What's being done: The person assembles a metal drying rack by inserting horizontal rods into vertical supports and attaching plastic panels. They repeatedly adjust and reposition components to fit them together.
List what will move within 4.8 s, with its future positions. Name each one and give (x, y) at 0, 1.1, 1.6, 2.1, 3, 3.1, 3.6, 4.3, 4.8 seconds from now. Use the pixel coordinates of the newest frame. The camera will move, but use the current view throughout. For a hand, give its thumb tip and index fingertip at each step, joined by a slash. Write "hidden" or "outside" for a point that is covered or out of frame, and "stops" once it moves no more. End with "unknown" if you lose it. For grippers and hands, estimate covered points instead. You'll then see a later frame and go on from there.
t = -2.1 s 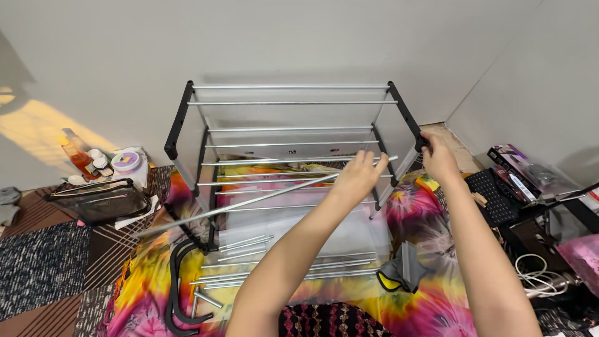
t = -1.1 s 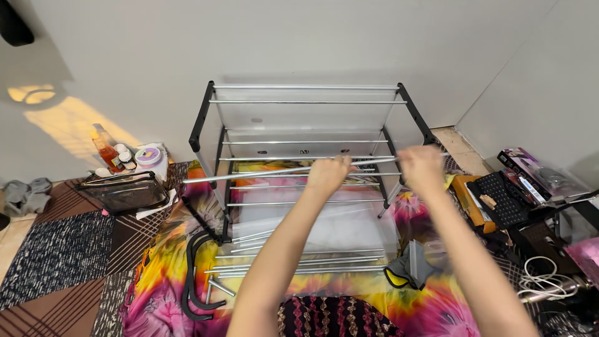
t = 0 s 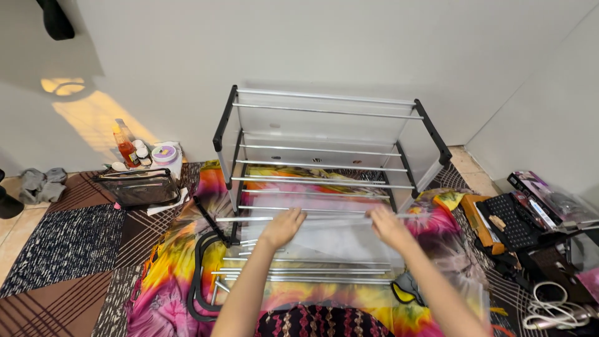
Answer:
metal rack with black supports and translucent sides: (320, 161) (320, 161) (320, 161) (320, 161) (327, 165) (327, 169) (339, 203) (344, 206) (347, 210)
long silver metal rod: (323, 217) (304, 246) (304, 248) (304, 248) (304, 248) (304, 248) hidden hidden hidden
long silver metal rod: (327, 111) (327, 111) (327, 111) (327, 111) (331, 125) (332, 136) (334, 181) (342, 182) (352, 186)
translucent plastic panel on a metal rod: (323, 117) (323, 117) (323, 117) (323, 117) (329, 123) (329, 131) (334, 165) (346, 165) (350, 171)
left hand: (293, 223)/(304, 212) (269, 251)/(270, 249) (289, 232)/(290, 217) (314, 133)/(313, 108) (316, 136)/(311, 124) (317, 137)/(313, 133) (189, 149)/(179, 146) (195, 156)/(201, 159) (196, 159)/(202, 162)
right hand: (374, 225)/(370, 215) (346, 252)/(338, 246) (346, 237)/(340, 223) (363, 144)/(362, 124) (343, 142)/(355, 124) (339, 147)/(355, 138) (312, 186)/(317, 170) (215, 182)/(242, 179) (224, 168)/(239, 179)

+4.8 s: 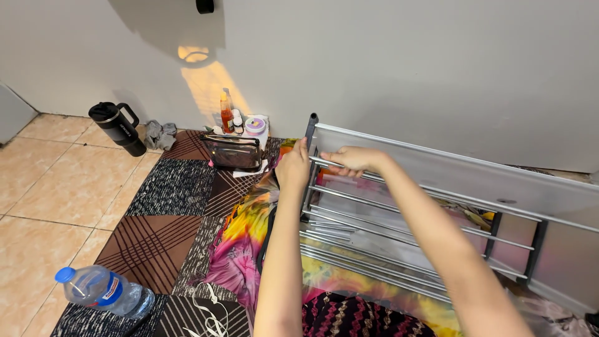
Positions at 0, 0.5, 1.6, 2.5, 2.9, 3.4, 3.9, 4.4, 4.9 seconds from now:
metal rack with black supports and translucent sides: (431, 217) (433, 219) (432, 219) (422, 229) (422, 225) (426, 215) (425, 212) (423, 198) (404, 187)
long silver metal rod: (454, 195) (450, 195) (448, 200) (436, 212) (434, 210) (437, 192) (447, 171) (424, 168) (430, 154)
translucent plastic panel on a metal rod: (449, 180) (448, 177) (442, 182) (434, 200) (433, 198) (436, 177) (446, 166) (438, 155) (422, 144)
left hand: (305, 141)/(304, 144) (304, 142)/(304, 146) (300, 143)/(295, 157) (284, 145)/(289, 165) (292, 142)/(297, 159) (302, 132)/(305, 150) (305, 127)/(307, 141) (298, 119)/(295, 126) (525, 203)/(539, 181)
right hand: (325, 153)/(335, 165) (312, 163)/(324, 162) (314, 167)/(325, 166) (307, 157)/(322, 165) (303, 166)/(315, 165) (310, 157)/(321, 156) (321, 126)/(322, 120) (581, 180)/(594, 171) outside

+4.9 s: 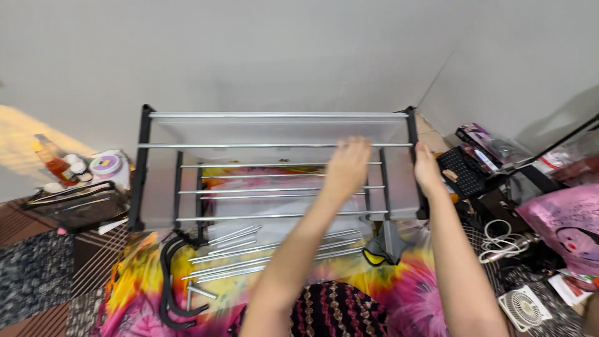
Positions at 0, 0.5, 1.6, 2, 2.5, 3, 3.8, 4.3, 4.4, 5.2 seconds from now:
metal rack with black supports and translucent sides: (281, 178) (270, 185) (267, 188) (266, 190) (266, 190) (268, 191) (282, 179) (281, 165) (283, 163) (282, 155)
long silver metal rod: (276, 145) (271, 152) (270, 157) (266, 160) (265, 154) (269, 163) (181, 169) (235, 176) (233, 180) (262, 167)
translucent plastic panel on a metal rod: (279, 133) (268, 140) (268, 146) (265, 147) (265, 146) (268, 150) (279, 138) (280, 122) (279, 118) (280, 110)
left hand: (361, 162)/(364, 141) (398, 148)/(395, 148) (399, 152)/(399, 151) (400, 159)/(398, 155) (402, 157)/(399, 158) (386, 158)/(386, 147) (326, 166)/(326, 167) (330, 158)/(339, 145) (327, 158)/(340, 143) (310, 161)/(308, 158)
right hand: (421, 144)/(415, 144) (418, 147)/(412, 150) (418, 151)/(414, 151) (417, 152)/(414, 152) (416, 153)/(409, 156) (416, 154)/(411, 155) (415, 139)/(417, 143) (396, 142)/(406, 129) (398, 145)/(402, 131) (375, 140)/(378, 155)

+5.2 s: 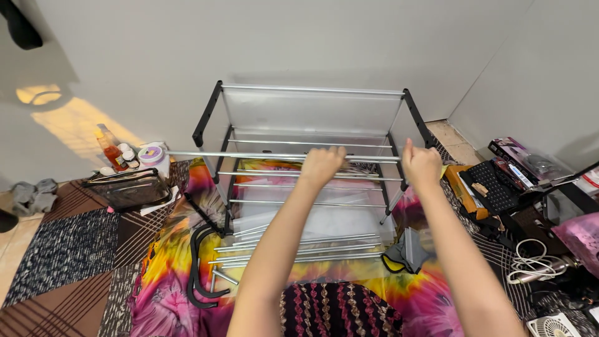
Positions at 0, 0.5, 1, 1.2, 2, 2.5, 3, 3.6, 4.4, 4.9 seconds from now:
metal rack with black supports and translucent sides: (311, 154) (311, 154) (311, 154) (311, 154) (311, 154) (311, 154) (311, 154) (311, 154) (311, 171) (305, 188)
long silver metal rod: (295, 156) (325, 163) (319, 172) (313, 189) (295, 210) (297, 220) (297, 222) (293, 226) hidden hidden
translucent plastic panel on a metal rod: (312, 110) (312, 110) (312, 110) (312, 110) (312, 110) (312, 110) (312, 110) (312, 110) (316, 133) (305, 153)
left hand: (338, 159)/(337, 156) (323, 164)/(313, 158) (300, 177)/(291, 171) (279, 197)/(278, 190) (262, 221)/(265, 213) (266, 231)/(267, 224) (274, 229)/(269, 220) (256, 150)/(252, 127) (350, 133)/(349, 111) (378, 139)/(384, 131)
right hand: (403, 141)/(406, 157) (386, 145)/(393, 161) (365, 172)/(367, 167) (356, 191)/(356, 185) (332, 217)/(325, 209) (332, 227)/(324, 217) (331, 228)/(325, 218) (373, 137)/(376, 121) (441, 188)/(453, 189) (440, 143)/(445, 151)

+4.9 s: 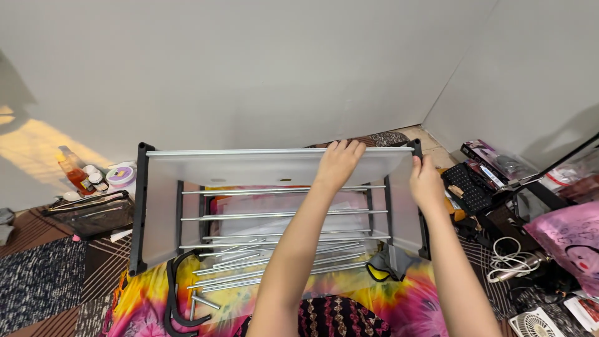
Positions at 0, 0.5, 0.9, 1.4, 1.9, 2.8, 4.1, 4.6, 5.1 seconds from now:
metal rack with black supports and translucent sides: (283, 206) (284, 210) (279, 217) (281, 219) (283, 224) (298, 233) (300, 234) (307, 242) (303, 238)
translucent plastic panel on a metal rod: (281, 168) (284, 173) (281, 183) (281, 188) (280, 197) (307, 186) (311, 205) (321, 227) (318, 216)
left hand: (353, 156)/(359, 148) (406, 163)/(406, 149) (409, 164)/(412, 156) (427, 156)/(412, 163) (433, 157)/(409, 149) (140, 175)/(135, 182) (123, 155)/(134, 173) (117, 156)/(136, 176) (121, 158)/(140, 177)
right hand: (415, 158)/(420, 165) (423, 160)/(422, 167) (425, 162)/(425, 167) (431, 158)/(422, 168) (435, 157)/(429, 165) (279, 139)/(284, 135) (148, 172)/(165, 167) (145, 171)/(167, 171) (147, 175)/(170, 170)

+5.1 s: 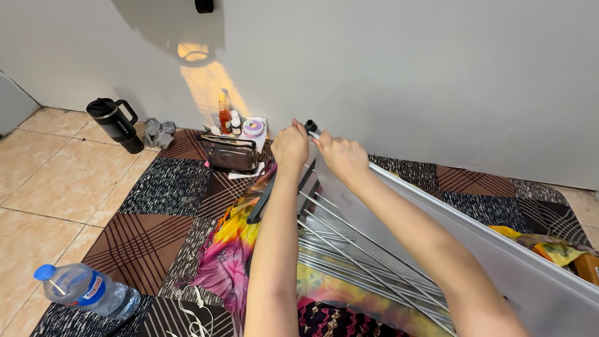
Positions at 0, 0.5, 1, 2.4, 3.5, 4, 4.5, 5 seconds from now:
metal rack with black supports and translucent sides: (412, 257) (409, 257) (408, 257) (413, 252) (402, 233) (412, 217) (403, 206) (401, 207)
translucent plastic panel on a metal rod: (435, 243) (427, 242) (431, 243) (445, 226) (426, 191) (442, 175) (428, 169) (428, 168)
left hand: (296, 119)/(299, 140) (295, 120)/(298, 139) (308, 131)/(297, 140) (317, 123)/(305, 125) (329, 116)/(302, 111) (518, 200)/(522, 171) (545, 200)/(540, 194) outside
right hand: (314, 141)/(330, 144) (316, 143)/(331, 146) (318, 138)/(326, 136) (364, 150)/(375, 146) outside outside outside outside

